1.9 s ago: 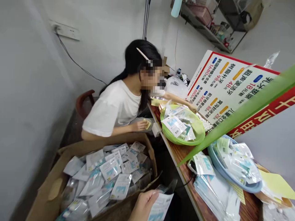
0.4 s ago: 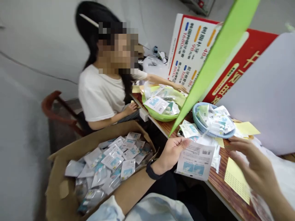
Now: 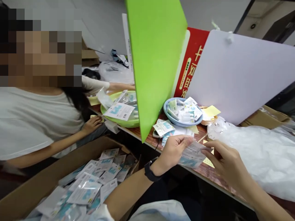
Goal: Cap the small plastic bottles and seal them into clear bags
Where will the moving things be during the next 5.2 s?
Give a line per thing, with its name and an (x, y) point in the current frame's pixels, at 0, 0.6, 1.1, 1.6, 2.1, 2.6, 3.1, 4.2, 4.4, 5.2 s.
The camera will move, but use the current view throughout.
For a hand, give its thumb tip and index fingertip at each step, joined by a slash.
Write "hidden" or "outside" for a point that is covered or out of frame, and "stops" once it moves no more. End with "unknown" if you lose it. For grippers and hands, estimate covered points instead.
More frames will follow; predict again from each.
clear bag with white and teal card: (193, 155) (243, 158) (227, 166) (223, 144) (214, 160) (218, 166) (213, 168) (220, 163) (216, 158) (204, 164)
left hand: (197, 138)/(196, 142) (242, 151)/(243, 150) (235, 147)/(225, 148) (228, 177)/(234, 152) (215, 143)/(213, 143) (215, 142)/(217, 146) (212, 146)/(209, 154) (212, 155)/(211, 159) (212, 157)/(212, 161) (198, 165)/(196, 168)
right hand: (204, 150)/(203, 149) (250, 153)/(253, 146) (243, 162)/(233, 160) (222, 169)/(228, 154) (228, 161)/(221, 158) (232, 161)/(224, 156) (231, 162)/(226, 158) (226, 169)/(223, 167) (227, 171)/(225, 170) (211, 177)/(210, 179)

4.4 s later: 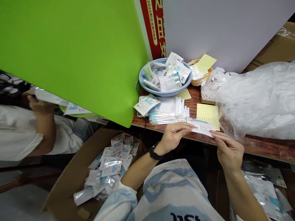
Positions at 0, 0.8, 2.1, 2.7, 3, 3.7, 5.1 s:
clear bag with white and teal card: (201, 127) (193, 132) (193, 134) (194, 136) (194, 138) (193, 141) (201, 148)
left hand: (193, 129)/(194, 132) (186, 135)/(185, 137) (185, 136)/(183, 141) (191, 137)/(190, 138) (189, 137)/(189, 138) (182, 136)/(184, 140) (188, 138)/(190, 145)
right hand: (215, 137)/(213, 136) (201, 142)/(201, 143) (199, 143)/(201, 146) (200, 145)/(202, 148) (200, 149)/(201, 151) (201, 151)/(201, 155) (203, 162)/(199, 164)

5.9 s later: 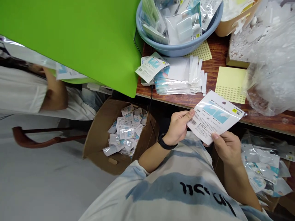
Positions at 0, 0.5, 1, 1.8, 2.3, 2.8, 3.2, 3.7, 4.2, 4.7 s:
clear bag with white and teal card: (214, 117) (214, 118) (222, 123) (212, 132) (209, 133) (208, 133) (206, 131) (147, 79) (149, 64) (142, 66)
left hand: (197, 110)/(198, 118) (196, 108)/(197, 116) (212, 118)/(208, 117) (215, 133)/(217, 131) (211, 135)/(213, 136) (210, 129)/(209, 132) (209, 134)/(205, 130) (131, 80)/(137, 78) (141, 65)/(142, 67) (130, 65)/(133, 69)
right hand: (211, 135)/(205, 139) (213, 139)/(208, 143) (207, 140)/(202, 140) (214, 134)/(214, 135) (212, 135)/(213, 139) (214, 129)/(215, 134) (211, 127)/(212, 132) (219, 113)/(218, 110) (213, 117)/(211, 114) (205, 118)/(203, 115)

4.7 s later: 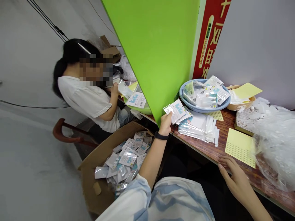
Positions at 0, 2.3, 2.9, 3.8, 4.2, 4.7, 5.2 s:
clear bag with white and teal card: (175, 111) (211, 91) stops
clear bag with white and teal card: (184, 115) (234, 153) (241, 150) (224, 140) (215, 134) (216, 142) (209, 133)
left hand: (173, 112)/(173, 114) (235, 151)/(230, 145) (253, 159)/(246, 145) (230, 144)/(226, 137) (216, 135)/(216, 131) (225, 153)/(224, 139) (214, 141)/(211, 134)
right hand: (220, 166)/(217, 163) (264, 175)/(259, 173) (253, 190)/(247, 192) (224, 175)/(216, 174) unknown

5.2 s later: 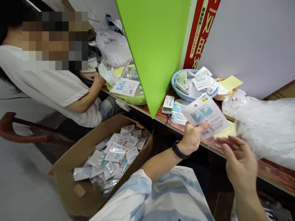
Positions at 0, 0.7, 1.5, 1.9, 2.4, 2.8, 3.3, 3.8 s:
clear bag with white and teal card: (206, 116) (223, 129) (209, 142) (213, 137) (216, 144) (215, 147) (210, 147) (209, 150)
left hand: (213, 121)/(208, 116) (212, 129)/(214, 126) (224, 135)/(227, 140) (220, 120)/(214, 122) (218, 122)/(210, 126) (216, 124)/(209, 129) (207, 125)/(201, 131) (210, 134)/(207, 136)

